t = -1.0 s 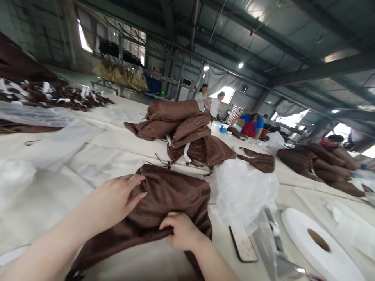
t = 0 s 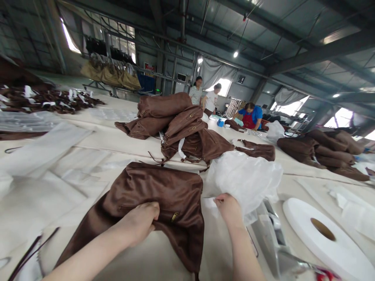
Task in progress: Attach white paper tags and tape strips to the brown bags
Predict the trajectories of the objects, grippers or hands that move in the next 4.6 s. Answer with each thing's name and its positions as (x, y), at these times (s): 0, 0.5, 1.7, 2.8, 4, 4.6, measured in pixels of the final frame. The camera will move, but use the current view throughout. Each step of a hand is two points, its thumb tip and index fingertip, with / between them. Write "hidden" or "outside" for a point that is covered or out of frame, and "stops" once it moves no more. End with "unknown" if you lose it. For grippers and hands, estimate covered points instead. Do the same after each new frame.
brown leather bag: (154, 205) (151, 202) (146, 204) (146, 202) (146, 201) (143, 204)
small white paper tag: (210, 203) (211, 202) (160, 216) (158, 220) (156, 216) hidden
left hand: (149, 228)/(156, 224) (165, 235)/(173, 224) (157, 217)/(159, 219) (156, 217)/(159, 222) (154, 217)/(159, 223) (152, 231)/(163, 214)
right hand: (217, 200)/(216, 202) (215, 198)/(215, 201) (173, 218)/(171, 222) (165, 219)/(162, 228) (156, 216)/(156, 226) (159, 216)/(161, 225)

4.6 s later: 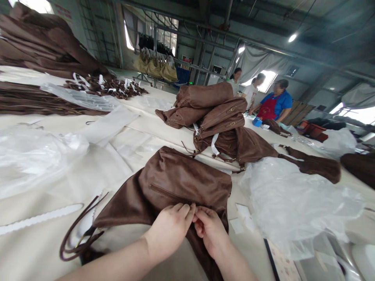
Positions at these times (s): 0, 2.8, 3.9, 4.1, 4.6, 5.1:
clear tape strip: hidden (267, 242) (190, 217) (190, 214) (191, 210) (191, 210)
left hand: (185, 221)/(196, 207) (184, 212)/(188, 215) (184, 219)/(190, 223) (186, 216)/(190, 220) (186, 214)/(191, 218) (188, 212)/(187, 221)
right hand: (194, 209)/(195, 219) (251, 237)/(245, 238) (188, 218)/(187, 224) (188, 213)/(186, 223) (194, 213)/(192, 217) (194, 212)/(193, 216)

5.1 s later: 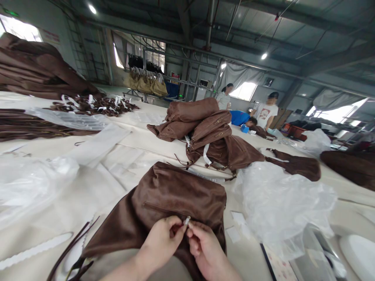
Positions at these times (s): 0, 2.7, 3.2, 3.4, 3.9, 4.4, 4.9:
brown leather bag: (175, 205) (171, 195) (173, 205) (173, 204) (173, 203) (172, 207) (173, 209)
small white paper tag: (187, 222) (195, 231) (194, 228) (198, 223) (200, 220) hidden hidden
right hand: (190, 225)/(189, 229) (199, 234)/(199, 242) (200, 232)/(200, 238) (205, 226)/(203, 232) (203, 225)/(204, 230) (191, 241)/(191, 250) (196, 224)/(191, 226)

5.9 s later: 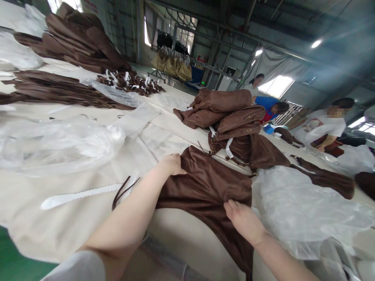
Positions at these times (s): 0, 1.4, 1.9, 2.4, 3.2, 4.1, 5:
brown leather bag: (202, 190) (207, 176) (207, 176) (207, 176) (213, 191) stops
clear tape strip: hidden hidden (320, 254) (296, 243) hidden hidden hidden
right hand: (234, 209)/(228, 213) (325, 254)/(322, 241) (319, 250)/(311, 243) (303, 256)/(295, 251) (162, 204)/(161, 209) (171, 207)/(166, 205) (166, 208)/(163, 206)

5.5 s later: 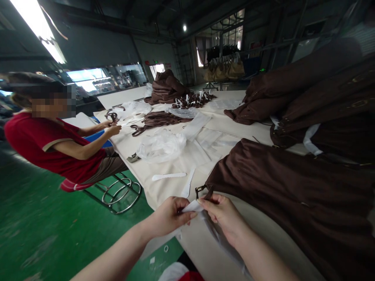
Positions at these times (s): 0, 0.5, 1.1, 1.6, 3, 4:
translucent white strap sleeve: (166, 230) (168, 215) (162, 225) (145, 245) (174, 231) (187, 228)
left hand: (197, 213)/(188, 222) (199, 202)/(187, 212) (194, 205)/(179, 212) (194, 204)/(183, 212) (204, 190)/(200, 197) (221, 188)/(216, 193)
right hand: (200, 200)/(200, 201) (202, 194)/(205, 202) (209, 197)/(204, 192) (208, 206)/(195, 199) (215, 195)/(211, 196) (220, 187)/(215, 193)

